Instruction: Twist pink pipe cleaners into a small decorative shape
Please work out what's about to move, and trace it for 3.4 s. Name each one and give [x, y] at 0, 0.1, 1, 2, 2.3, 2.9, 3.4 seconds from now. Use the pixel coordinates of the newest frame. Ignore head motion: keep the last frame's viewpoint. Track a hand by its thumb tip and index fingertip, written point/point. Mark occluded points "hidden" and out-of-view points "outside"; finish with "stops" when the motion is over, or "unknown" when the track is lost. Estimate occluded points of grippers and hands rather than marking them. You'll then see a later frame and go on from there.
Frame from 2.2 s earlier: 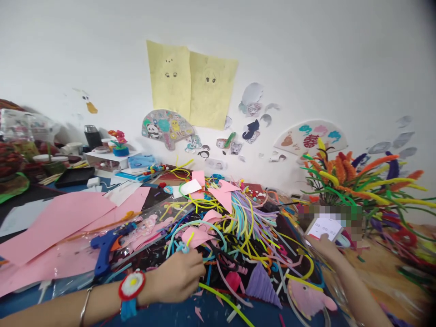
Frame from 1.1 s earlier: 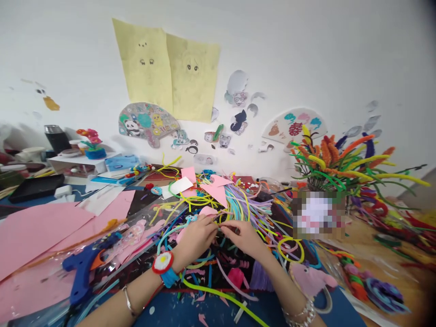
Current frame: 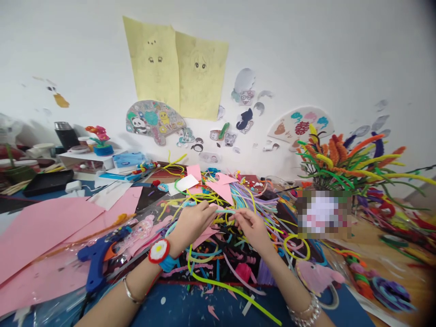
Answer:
light teal pipe cleaner: [223, 212] [222, 205] [212, 276] [216, 278] [213, 279] [220, 295] [207, 298]
left hand: [215, 214]/[216, 209] [212, 210]/[211, 210] [229, 220]/[227, 230] [225, 222]/[224, 222] [227, 224]/[226, 225] [228, 225]/[227, 221] [219, 223]/[223, 205]
right hand: [236, 214]/[233, 216] [244, 208]/[242, 211] [229, 221]/[228, 227] [228, 224]/[224, 223] [229, 223]/[226, 225] [228, 227]/[225, 221] [221, 237]/[216, 228]

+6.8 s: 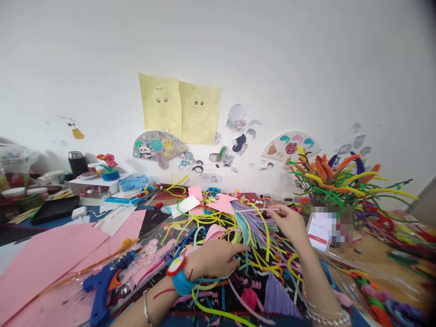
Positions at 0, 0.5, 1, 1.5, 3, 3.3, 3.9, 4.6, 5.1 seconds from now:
pale pink pipe cleaner: [255, 211] [235, 204] [248, 179] [239, 193] [215, 179] [209, 175] [202, 173] [197, 170] [201, 181]
left hand: [239, 261]/[254, 249] [248, 247]/[252, 220] [234, 239]/[238, 231] [241, 205]/[248, 199] [221, 193]/[224, 200] [218, 190]/[220, 194] [214, 185]/[217, 191] [215, 188]/[220, 187] [216, 189]/[217, 190]
right hand: [269, 210]/[267, 211] [230, 203]/[234, 202] [259, 168]/[263, 168] [278, 185]/[282, 188] [222, 201]/[223, 204] [222, 201]/[221, 197] [220, 203]/[217, 196] [224, 203]/[220, 202] [223, 203]/[221, 198]

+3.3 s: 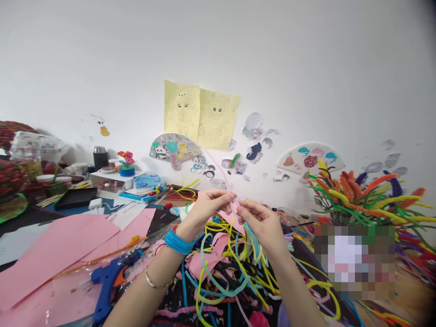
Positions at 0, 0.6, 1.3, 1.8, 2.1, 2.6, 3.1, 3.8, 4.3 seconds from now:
pale pink pipe cleaner: [225, 180] [219, 176] [214, 173] [217, 185] [214, 184] [216, 183] [219, 181] [253, 196] [238, 207]
left hand: [235, 195]/[236, 201] [231, 190]/[233, 197] [232, 193]/[236, 193] [232, 194]/[233, 196] [232, 194]/[233, 195] [230, 201]/[233, 196] [229, 198]/[229, 202] [240, 219]/[240, 224] [239, 210]/[239, 215]
right hand: [238, 208]/[237, 204] [235, 210]/[233, 202] [239, 211]/[236, 209] [238, 210]/[236, 205] [242, 210]/[238, 206] [238, 214]/[234, 214] [236, 215]/[229, 217] [247, 218]/[237, 210] [246, 209]/[240, 208]

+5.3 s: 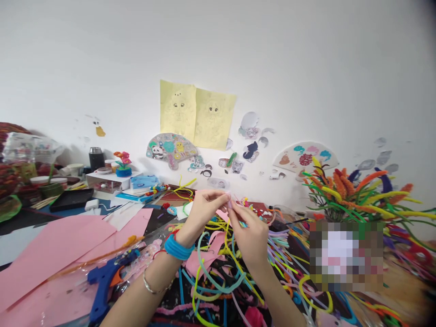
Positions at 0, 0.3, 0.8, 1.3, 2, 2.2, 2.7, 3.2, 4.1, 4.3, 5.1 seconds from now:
pale pink pipe cleaner: [230, 199] [228, 201] [227, 200] [226, 199] [231, 198] [231, 198] [229, 199] [227, 199] [228, 218] [228, 217] [229, 205]
left hand: [232, 195]/[232, 199] [230, 195]/[231, 197] [227, 194]/[229, 196] [225, 193]/[230, 193] [232, 198]/[235, 199] [235, 202]/[237, 205] [233, 199]/[234, 204] [230, 198]/[231, 203] [227, 225]/[220, 230] [228, 221]/[222, 227] [230, 205]/[223, 215]
right hand: [233, 211]/[228, 203] [231, 211]/[226, 205] [228, 209]/[229, 205] [227, 210]/[225, 211] [233, 207]/[230, 208] [231, 207]/[231, 206] [231, 210]/[230, 207] [231, 213]/[224, 208] [237, 219]/[231, 216] [239, 218]/[234, 215] [239, 212]/[235, 210]

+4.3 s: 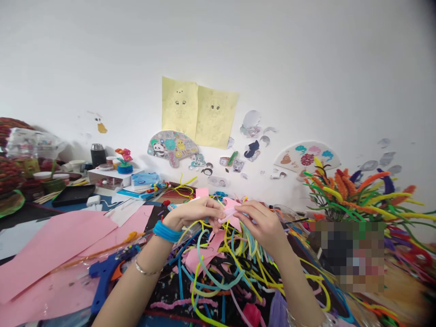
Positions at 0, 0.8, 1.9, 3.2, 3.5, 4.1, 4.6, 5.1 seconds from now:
pale pink pipe cleaner: [228, 214] [230, 203] [230, 201] [229, 202] [229, 201] [231, 202] [233, 201] [235, 204]
left hand: [229, 219]/[222, 225] [230, 203]/[223, 213] [229, 195]/[233, 193] [229, 195]/[229, 207] [228, 194]/[226, 205] [231, 194]/[230, 201] [232, 200]/[232, 205] [230, 199]/[229, 202]
right hand: [239, 216]/[235, 213] [239, 210]/[236, 208] [233, 210]/[230, 217] [232, 205]/[231, 219] [237, 202]/[232, 208] [235, 202]/[232, 208] [233, 204]/[230, 203] [240, 199]/[240, 204]

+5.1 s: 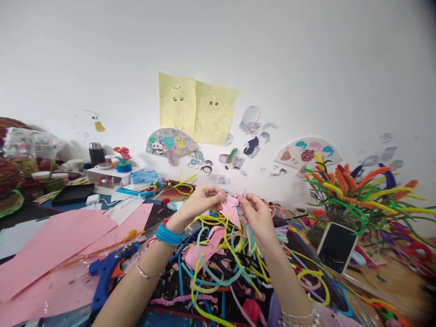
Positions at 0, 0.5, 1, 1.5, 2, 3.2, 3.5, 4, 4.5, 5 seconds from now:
left hand: [229, 196]/[228, 199] [234, 203]/[233, 203] [231, 198]/[231, 197] [233, 210]/[232, 208] [231, 200]/[230, 200] [226, 201]/[227, 207] [228, 209]/[233, 201] [229, 199]/[228, 195] [234, 205]/[235, 204] [234, 197]/[231, 193]
right hand: [239, 196]/[239, 201] [238, 197]/[236, 199] [240, 197]/[237, 196] [236, 203]/[232, 197] [236, 205]/[233, 188] [239, 204]/[236, 202] [242, 202]/[241, 198] [245, 197]/[248, 184] [248, 196]/[244, 192] [236, 203]/[231, 191]

